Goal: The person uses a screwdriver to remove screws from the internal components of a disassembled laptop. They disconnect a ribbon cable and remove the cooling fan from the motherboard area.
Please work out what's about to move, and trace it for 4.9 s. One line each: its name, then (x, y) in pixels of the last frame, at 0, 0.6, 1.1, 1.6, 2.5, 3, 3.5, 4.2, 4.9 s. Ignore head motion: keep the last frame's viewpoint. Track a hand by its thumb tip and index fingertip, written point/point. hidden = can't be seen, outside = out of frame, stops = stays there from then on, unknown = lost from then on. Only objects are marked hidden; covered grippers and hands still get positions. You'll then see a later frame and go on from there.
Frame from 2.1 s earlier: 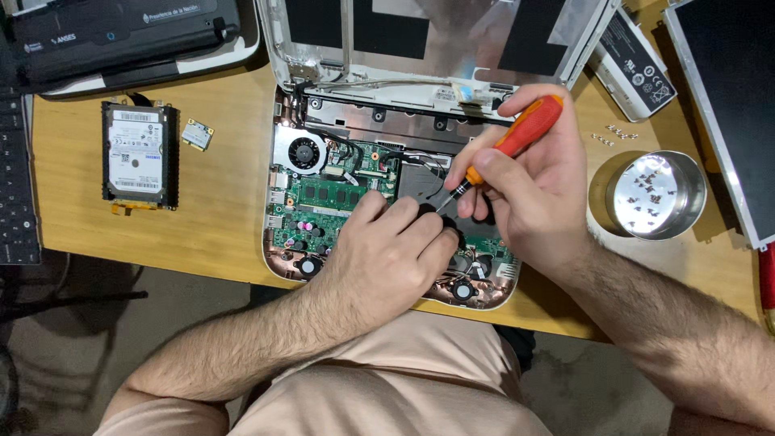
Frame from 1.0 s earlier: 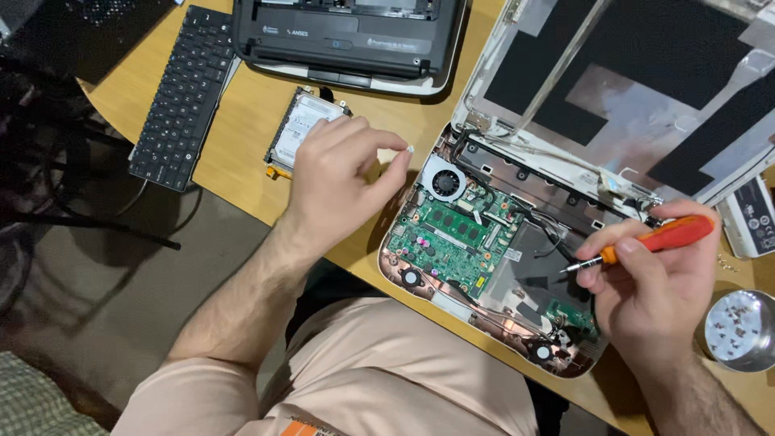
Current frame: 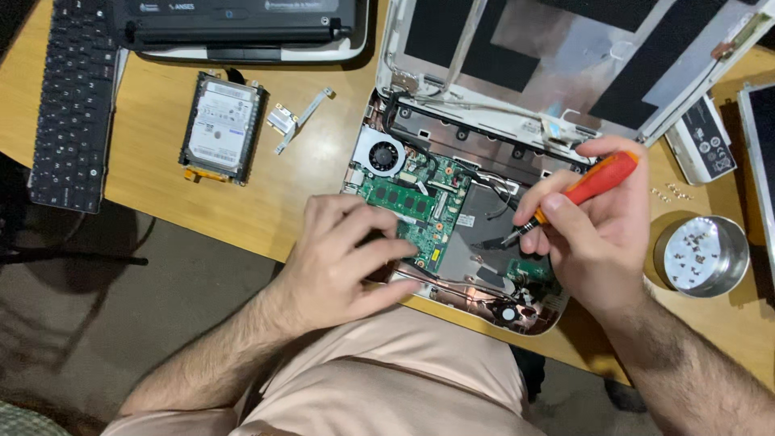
red and orange screwdriver: (573, 197) (591, 190) (611, 192) (676, 179) (548, 232) (539, 234) (530, 242) (532, 205) (531, 204)
open white laptop chassis with motherboard: (490, 151) (490, 151) (490, 151) (490, 151) (487, 161) (486, 154) (489, 158) (492, 168) (492, 168)
left hand: (420, 287)/(408, 250) (411, 262)/(410, 260) (405, 258)/(407, 261) (421, 254)/(407, 236) (387, 254)/(390, 256) (389, 268)/(389, 257) (339, 192)/(357, 168) (312, 174)/(309, 174) (227, 138)/(233, 131)
right hand: (548, 196)/(583, 156) (567, 189)/(596, 149) (577, 187)/(616, 153) (639, 168)/(685, 136) (521, 246)/(535, 230) (514, 241)/(524, 229) (508, 251)/(515, 235) (510, 211)/(526, 191) (508, 208)/(525, 187)

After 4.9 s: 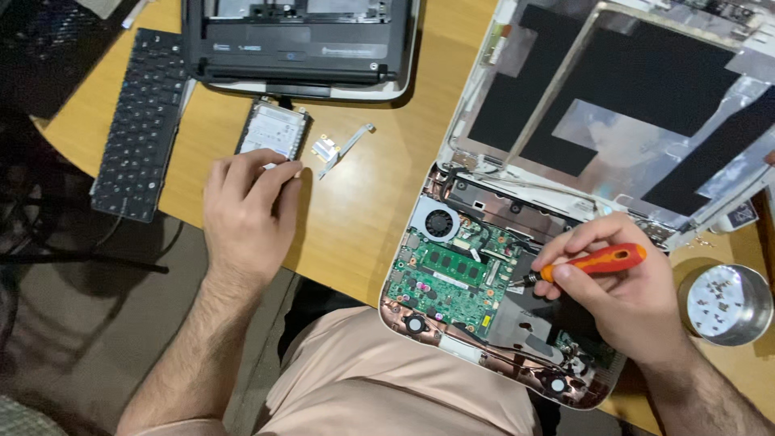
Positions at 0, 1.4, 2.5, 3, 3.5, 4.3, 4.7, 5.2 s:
red and orange screwdriver: (581, 266) hidden (508, 252) hidden hidden hidden hidden hidden
left hand: (288, 171)/(297, 166) (459, 223)/(464, 212) (460, 212)/(468, 218) (465, 208)/(468, 213) (463, 208)/(461, 215) (460, 217)/(466, 219) (466, 215)/(466, 215) (467, 218)/(466, 209)
right hand: (556, 267)/(576, 249) (507, 248)/(509, 245) (503, 251)/(502, 236) (494, 260)/(500, 241) (496, 254)/(503, 245) (498, 244)/(502, 243) (497, 242)/(503, 243) (495, 240)/(491, 227)

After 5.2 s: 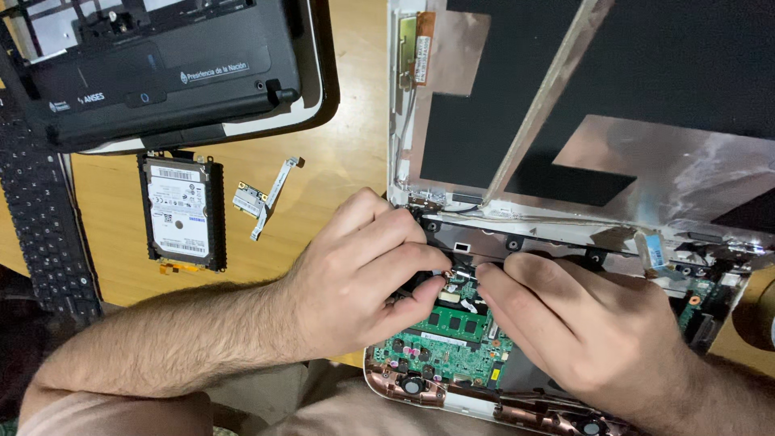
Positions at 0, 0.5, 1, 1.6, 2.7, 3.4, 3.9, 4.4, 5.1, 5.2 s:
left hand: (445, 274)/(441, 263) (445, 272)/(440, 271) (441, 267)/(432, 271) (442, 265)/(437, 268) (447, 265)/(442, 266) (449, 265)/(442, 264) (426, 273)/(445, 262) (385, 263)/(385, 254) (374, 299)/(384, 283) (376, 298)/(386, 280)
right hand: (491, 290)/(483, 270) (493, 291)/(486, 280) (495, 289)/(499, 278) (494, 298)/(502, 287) (491, 298)/(505, 287) (498, 300)/(505, 282) (505, 293)/(510, 281) (504, 288)/(505, 277) (493, 331)/(508, 303) (488, 323)/(511, 310)

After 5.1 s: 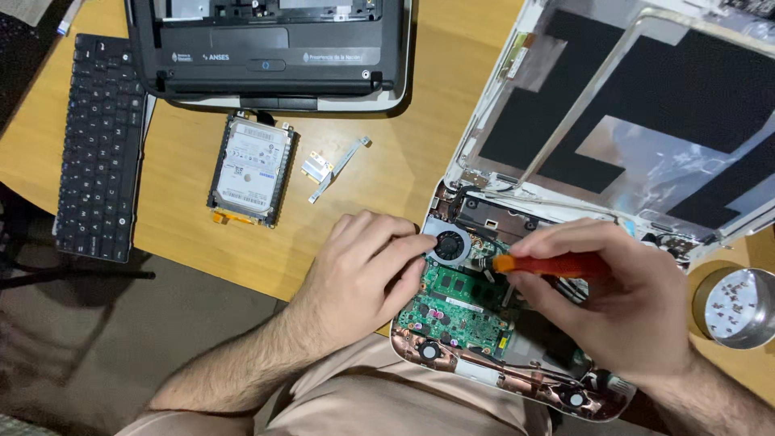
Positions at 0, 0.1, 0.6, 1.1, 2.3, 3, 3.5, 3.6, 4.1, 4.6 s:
red and orange screwdriver: (542, 264) (545, 259) (503, 202) (480, 217) (472, 209) (469, 196) (480, 213) (467, 214) (471, 208) (476, 207)
left hand: (417, 257)/(429, 243) (419, 256)/(434, 238) (419, 255)/(429, 241) (419, 252)/(430, 233) (419, 256)/(435, 231) stops
right hand: (516, 284)/(533, 256) (517, 272)/(541, 252) (483, 215)/(511, 166) (458, 231)/(464, 204) (477, 224)/(462, 204) (505, 198)/(465, 170) (483, 229)/(499, 204) (482, 227)/(457, 207) (498, 211)/(450, 197) (499, 213)/(480, 189)

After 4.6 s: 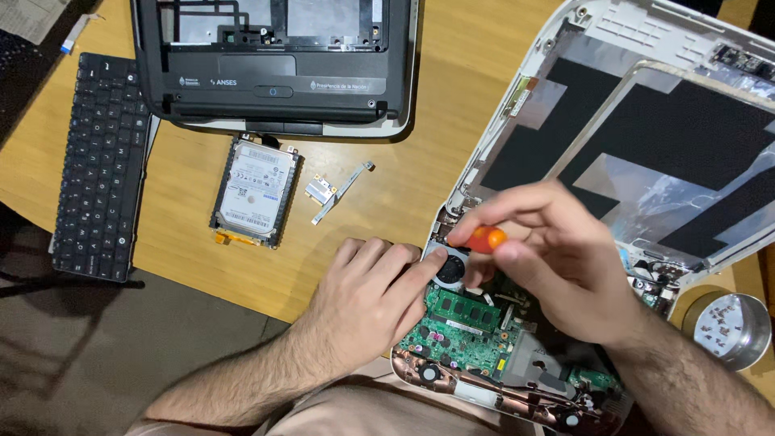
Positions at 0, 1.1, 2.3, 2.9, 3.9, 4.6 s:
red and orange screwdriver: (480, 240) (483, 233) (485, 224) (492, 241) (498, 241) (498, 259)
left hand: (420, 283)/(440, 255) (422, 284)/(440, 255) (439, 287)/(451, 250) (427, 285)/(445, 252) (427, 281)/(433, 280) (430, 284)/(433, 280)
right hand: (502, 246)/(484, 222) (513, 240)/(475, 220) (519, 222)/(489, 207) (508, 257)/(473, 233) (519, 247)/(478, 231) (481, 262)/(463, 236)

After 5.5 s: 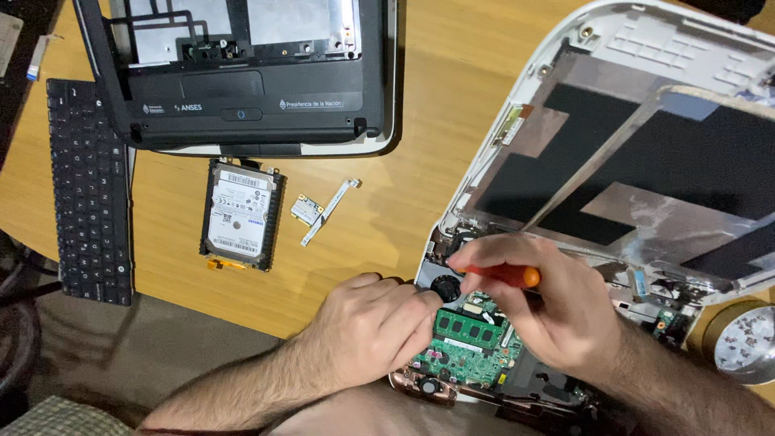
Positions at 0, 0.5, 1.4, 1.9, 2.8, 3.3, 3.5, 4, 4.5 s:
red and orange screwdriver: (499, 274) (530, 284) (480, 307) (474, 309) (460, 348) (460, 352) (456, 340) (463, 350) (450, 341)
left hand: (432, 306)/(430, 305) (422, 308)/(430, 296) (427, 335)/(430, 322) (427, 333)/(430, 323) (427, 333)/(430, 322) (428, 334)/(431, 321) (428, 332)/(431, 322) (428, 333)/(429, 323) (430, 312)/(433, 298)
right hand: (490, 274)/(470, 258) (538, 285)/(520, 262) (453, 322)/(470, 295) (449, 321)/(460, 296) (446, 365)/(432, 336) (453, 362)/(443, 350) (460, 351)/(446, 331) (447, 377)/(442, 345) (464, 341)/(439, 323)

